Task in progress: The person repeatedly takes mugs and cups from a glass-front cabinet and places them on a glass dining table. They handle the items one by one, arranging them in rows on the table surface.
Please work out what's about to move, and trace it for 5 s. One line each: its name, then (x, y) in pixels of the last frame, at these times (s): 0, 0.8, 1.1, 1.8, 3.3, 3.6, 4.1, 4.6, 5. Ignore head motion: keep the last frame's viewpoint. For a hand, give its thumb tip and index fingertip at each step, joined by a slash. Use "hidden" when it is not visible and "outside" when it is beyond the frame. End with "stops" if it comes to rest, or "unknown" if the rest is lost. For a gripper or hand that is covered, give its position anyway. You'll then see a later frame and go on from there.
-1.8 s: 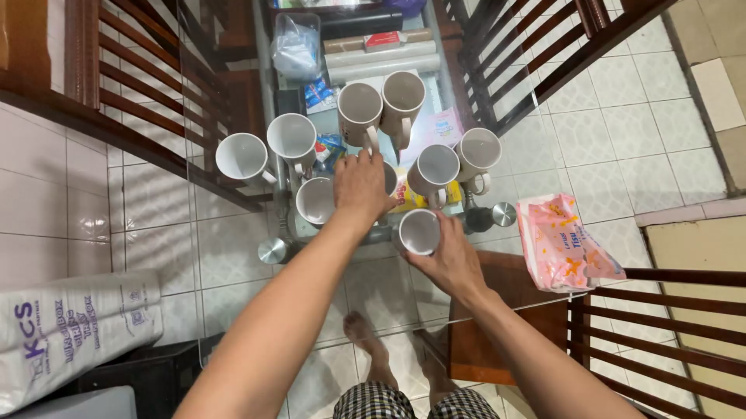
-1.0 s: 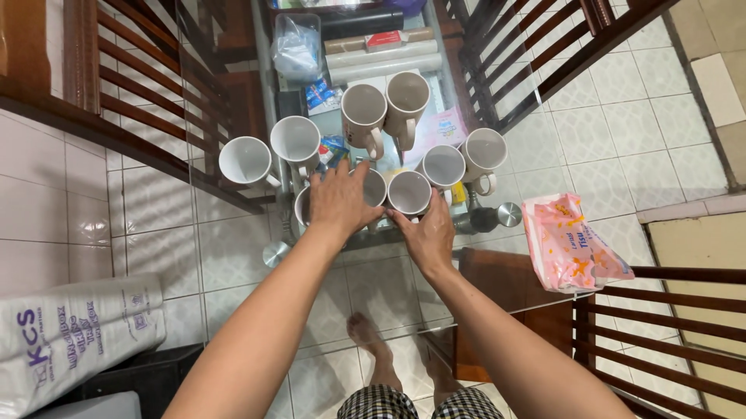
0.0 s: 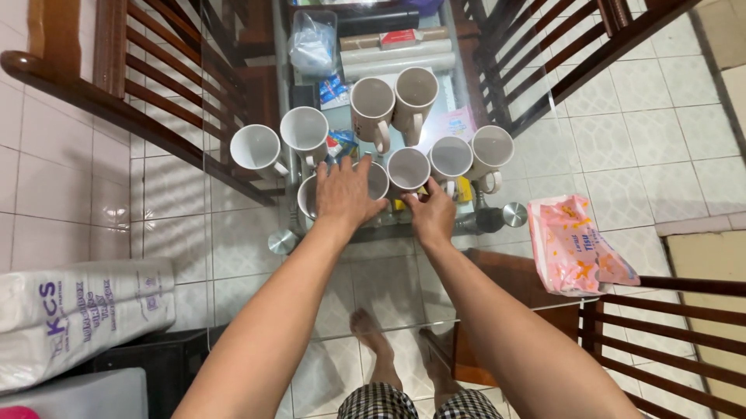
white ceramic mug: (408, 171) (382, 164) stops
left hand: (385, 204)/(366, 155) (354, 264)/(313, 234) outside outside outside outside outside outside outside
right hand: (403, 196)/(415, 179) (406, 245)/(411, 203) (388, 372)/(371, 331) outside outside outside outside outside outside

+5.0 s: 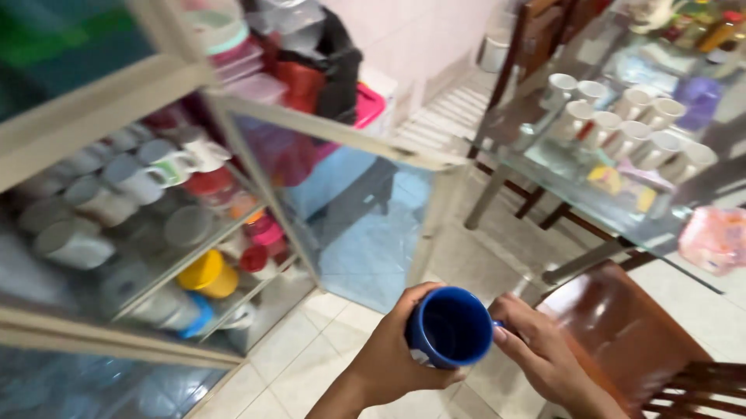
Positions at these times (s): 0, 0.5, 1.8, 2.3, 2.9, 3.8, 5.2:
blue mug: (450, 331) (578, 195) (540, 71) (533, 77) stops
left hand: (463, 376)/(442, 288) (566, 230)/(544, 203) (531, 104)/(522, 90) (526, 111)/(516, 95) (527, 113)/(518, 95) (528, 112)/(521, 94) (520, 102)/(501, 81)
right hand: (495, 332)/(495, 337) (580, 231)/(578, 251) (529, 114)/(521, 128) (524, 120)/(517, 133) (526, 122)/(517, 134) (528, 120)/(519, 129) (542, 131)/(541, 136)

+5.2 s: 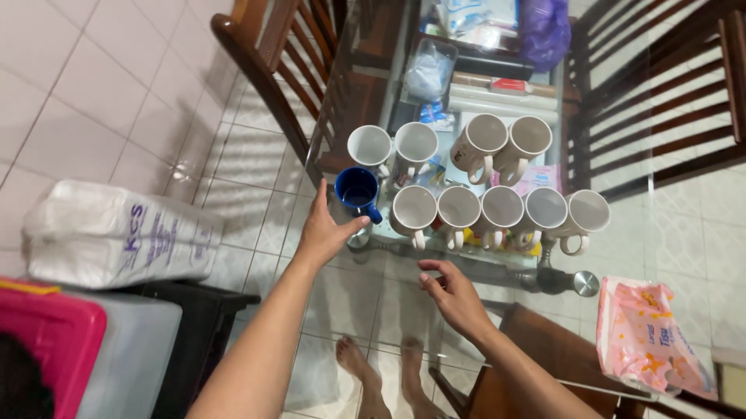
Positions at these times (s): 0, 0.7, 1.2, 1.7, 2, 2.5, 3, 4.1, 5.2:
left hand: (367, 222)/(319, 180) (363, 383)/(297, 351) unknown
right hand: (422, 277)/(421, 266) (389, 373)/(381, 343) unknown

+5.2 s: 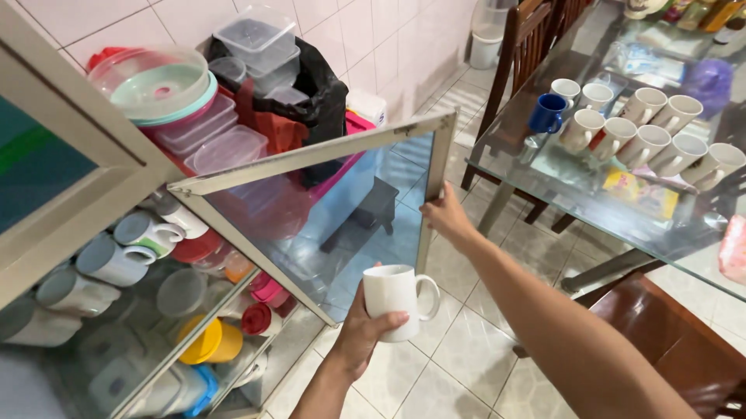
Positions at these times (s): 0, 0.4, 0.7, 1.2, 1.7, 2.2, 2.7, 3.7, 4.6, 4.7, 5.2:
plain white mug: (392, 301) (375, 261) (408, 233) (508, 193) (544, 141) (557, 130) (566, 122) (567, 120) (716, 191) outside outside
metal-framed glass cabinet door: (338, 221) (334, 197) (334, 189) stops
left hand: (404, 318)/(382, 268) (390, 274)/(366, 231) (423, 256)/(411, 220) (508, 214)/(507, 182) (545, 160)/(540, 130) (553, 148)/(550, 118) (564, 139)/(565, 107) (568, 132)/(579, 104) (658, 152)/(672, 129) (675, 159)/(693, 136) (715, 173)/(738, 150)
right hand: (423, 207)/(436, 183) (415, 182)/(429, 157) (441, 212)/(430, 230) (538, 199)/(531, 220) (569, 158)/(560, 180) (576, 151)/(563, 168) (573, 142)/(564, 156) (573, 142)/(562, 154) (736, 217)/(707, 229) outside/(740, 227) outside/(729, 209)

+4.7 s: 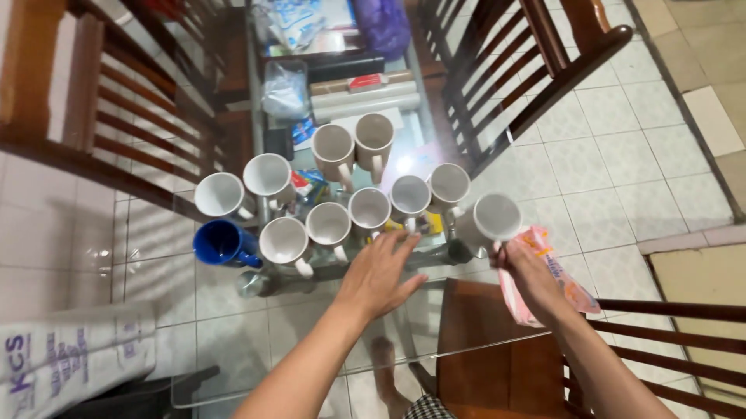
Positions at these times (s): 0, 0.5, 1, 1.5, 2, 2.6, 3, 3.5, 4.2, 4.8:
plain white mug: (492, 221) (474, 186) (475, 176) (473, 171) (471, 169) (463, 141) (422, 119) (415, 108) hidden hidden
left hand: (424, 280)/(417, 234) (452, 226)/(449, 184) (461, 204)/(460, 166) (458, 201)/(458, 161) (430, 227)/(428, 187) (390, 238)/(385, 201) (381, 232)/(373, 195) (366, 233)/(349, 196) outside outside
right hand: (513, 244)/(500, 261) (488, 207)/(475, 218) (485, 195)/(473, 207) (483, 190)/(470, 202) (479, 187)/(468, 199) (474, 156)/(468, 163) (425, 133)/(421, 145) (422, 118)/(440, 99) outside outside

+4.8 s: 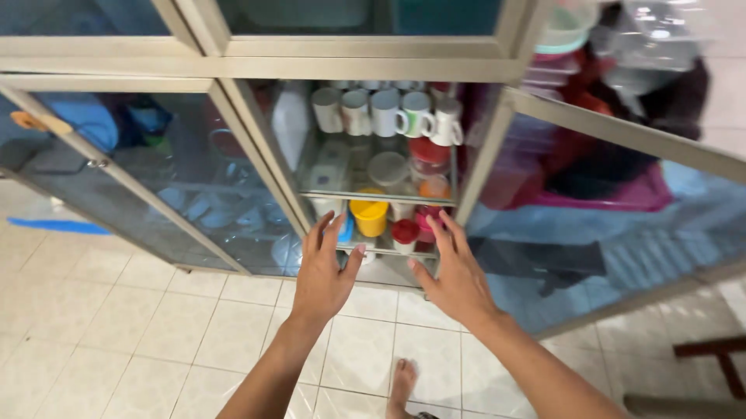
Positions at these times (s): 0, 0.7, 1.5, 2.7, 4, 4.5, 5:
small clear glass cup: hidden hidden hidden hidden (509, 287) outside outside
left hand: (361, 248)/(341, 212) (344, 191)/(334, 159) (328, 169)/(331, 135) (384, 118)/(380, 89) (505, 305)/(522, 273) (712, 354)/(726, 312) (709, 325)/(721, 290)
right hand: (413, 264)/(433, 217) (405, 188)/(422, 155) (388, 187)/(417, 160) (457, 81)/(467, 73) (502, 319)/(517, 302) outside outside

